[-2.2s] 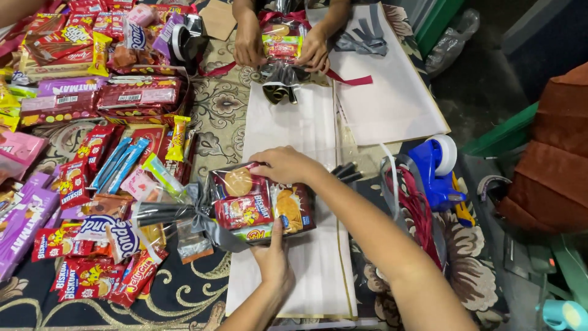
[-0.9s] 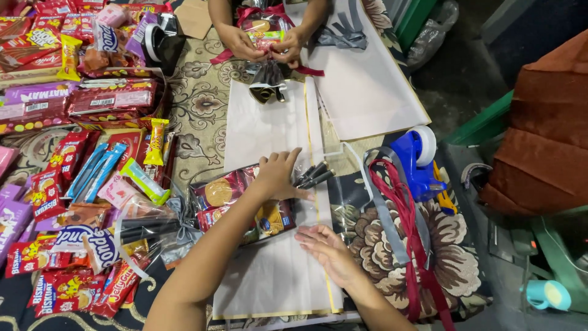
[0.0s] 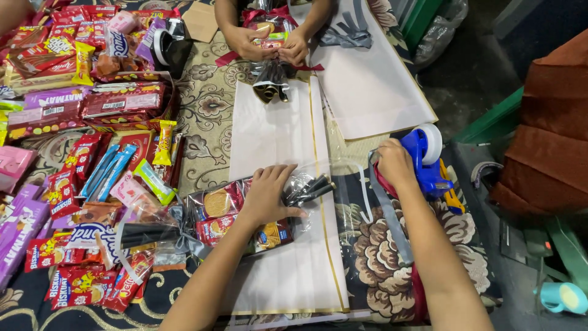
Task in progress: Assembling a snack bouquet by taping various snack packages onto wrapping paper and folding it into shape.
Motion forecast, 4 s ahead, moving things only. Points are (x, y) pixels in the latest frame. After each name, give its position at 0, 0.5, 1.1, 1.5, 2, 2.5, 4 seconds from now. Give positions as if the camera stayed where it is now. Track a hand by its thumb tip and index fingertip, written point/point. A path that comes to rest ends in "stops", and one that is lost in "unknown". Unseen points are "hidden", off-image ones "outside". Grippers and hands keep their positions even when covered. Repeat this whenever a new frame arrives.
grey satin ribbon: (381, 175) (332, 161) (325, 157) (319, 180) (324, 185) (307, 183) (341, 124)
left hand: (304, 218)/(297, 165) (359, 174)/(343, 123) (347, 154)/(365, 156) (323, 178)/(326, 179) (332, 220)/(317, 208) (299, 175)/(302, 176) (334, 152)/(342, 167)
right hand: (381, 153)/(376, 152) (355, 155)/(344, 154) (354, 114)/(340, 107) (329, 147)/(315, 144) (337, 175)/(319, 183) (340, 191)/(343, 188) (359, 98)/(362, 78)

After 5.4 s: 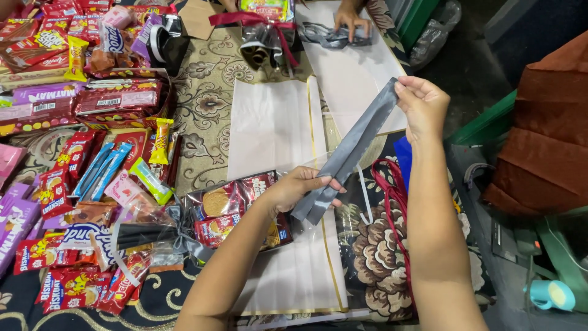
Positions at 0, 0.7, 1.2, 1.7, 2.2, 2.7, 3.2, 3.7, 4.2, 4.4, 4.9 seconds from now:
grey satin ribbon: (351, 147) (345, 129) (330, 204) (319, 213) (474, 203) (380, 237) (345, 239) (347, 231) (343, 227) (340, 224) (342, 232)
left hand: (331, 181)/(339, 189) (321, 176)/(306, 139) (335, 181)/(348, 169) (333, 175)/(337, 172) (301, 168)/(301, 156) (323, 252)/(335, 186) (321, 197)/(307, 149) (316, 212)/(309, 168) (310, 247)/(325, 176) (317, 230)/(320, 170) (300, 204)/(303, 198)
right hand: (394, 85)/(399, 76) (383, 123)/(383, 107) (345, 174)/(348, 155) (339, 182)/(336, 172) (541, 191)/(526, 188) (385, 230)/(380, 224) (324, 249)/(316, 247) (323, 237)/(316, 233) (323, 224)/(321, 223) (325, 231)/(322, 225) (341, 238)/(335, 233)

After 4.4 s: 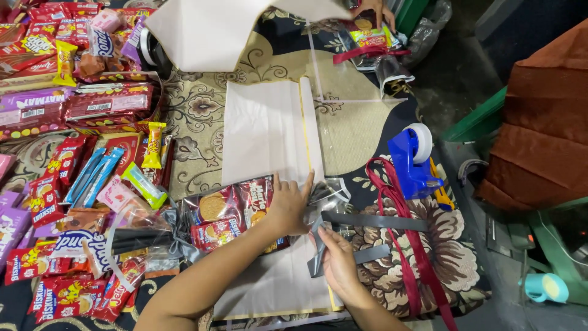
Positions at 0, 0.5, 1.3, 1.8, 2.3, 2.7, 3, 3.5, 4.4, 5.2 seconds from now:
cellophane-wrapped snack bouquet with grey bow: (235, 217) (237, 217) (241, 221) (244, 218) (245, 215) (245, 217) (245, 218) (247, 219) (243, 217) (248, 223)
grey satin ribbon: (335, 225) (337, 233) (339, 225) (321, 221) (313, 221) (310, 219) (308, 211) (305, 200) (304, 210) (289, 210)
left hand: (313, 231)/(314, 172) (295, 206)/(298, 200) (309, 209)/(312, 196) (312, 208)/(307, 192) (318, 208)/(308, 193) (316, 207)/(306, 193) (311, 203)/(304, 195) (288, 172)/(293, 176) (297, 219)/(287, 217) (265, 152)/(267, 149)
right hand: (321, 233)/(317, 227) (337, 240)/(330, 235) (311, 210)/(307, 206) (307, 208)/(302, 208) (306, 235)/(308, 231) (310, 220)/(316, 190) (313, 218)/(314, 192) (312, 218)/(316, 193) (302, 223)/(310, 191) (298, 220)/(295, 211)

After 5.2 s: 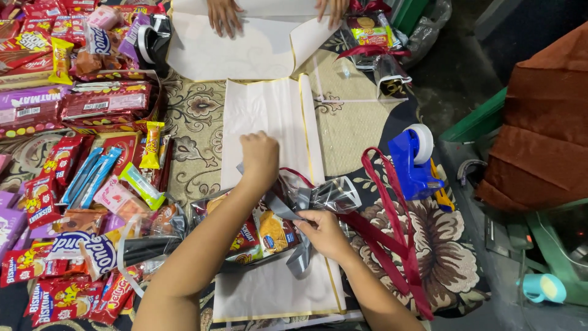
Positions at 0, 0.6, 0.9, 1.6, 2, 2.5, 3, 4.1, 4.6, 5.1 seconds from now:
grey satin ribbon: (289, 211) (292, 216) (289, 210) (293, 208) (293, 195) (300, 199) (309, 182) (307, 178) (308, 177) (299, 189)
red satin ribbon strands: (388, 225) (380, 184) (374, 189) (374, 189) (363, 179) (368, 169) (373, 190) stops
left hand: (265, 152)/(267, 150) (344, 145)/(349, 106) (273, 231)/(268, 233) (298, 227)/(306, 197) (299, 204)/(299, 215) (295, 199)/(298, 211) (313, 206)/(305, 219) (312, 211)/(309, 210) (305, 204)/(304, 213) (306, 198)/(300, 210)
right hand: (299, 222)/(296, 212) (298, 222)/(295, 213) (294, 222)/(290, 214) (294, 207)/(290, 198) (317, 155)/(316, 147) (361, 167)/(364, 150) (313, 168)/(318, 176) (311, 157)/(312, 145) (317, 146)/(319, 139) (312, 218)/(311, 204)

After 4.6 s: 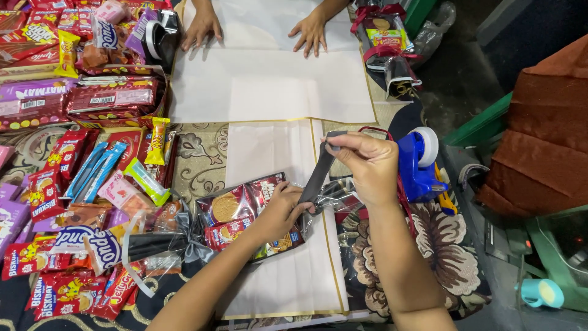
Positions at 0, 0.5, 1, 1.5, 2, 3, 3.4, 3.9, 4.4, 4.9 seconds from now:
grey satin ribbon: (317, 177) (305, 189) (302, 183) (318, 178) (316, 168) (302, 180) (300, 194) (297, 206) (303, 199) (304, 201)
left hand: (312, 204)/(310, 213) (313, 197)/(306, 210) (308, 193)/(315, 195) (317, 197)/(313, 201) (317, 187)/(310, 199) (314, 185)/(316, 194) (304, 197)/(304, 186) (305, 190)/(302, 190) (306, 186)/(300, 192) (306, 192)/(306, 192)
right hand: (329, 146)/(331, 139) (317, 218)/(317, 204) (316, 212)/(317, 194) (312, 181)/(316, 177) (311, 173)/(318, 175) (314, 216)/(310, 205) (311, 215)/(307, 209) (314, 195)/(311, 179) (328, 195)/(320, 180) (315, 200)/(315, 201)

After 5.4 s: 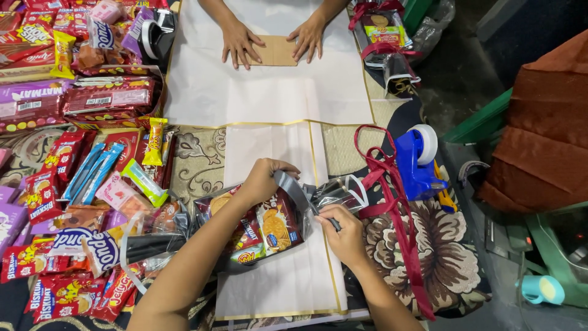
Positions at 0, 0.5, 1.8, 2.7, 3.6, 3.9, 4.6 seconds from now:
grey satin ribbon: (301, 195) (309, 195) (311, 197) (306, 203) (304, 205) (302, 207) (303, 211)
left hand: (296, 176)/(298, 175) (287, 157)/(289, 147) (319, 191)/(320, 187) (299, 187)/(306, 186) (301, 191)/(308, 188) (292, 205)/(299, 197) (293, 206)/(298, 203)
right hand: (318, 215)/(319, 217) (319, 217)/(319, 200) (326, 213)/(323, 210) (308, 224)/(314, 230) (309, 231)/(313, 218) (306, 230)/(307, 224) (300, 243)/(305, 229)

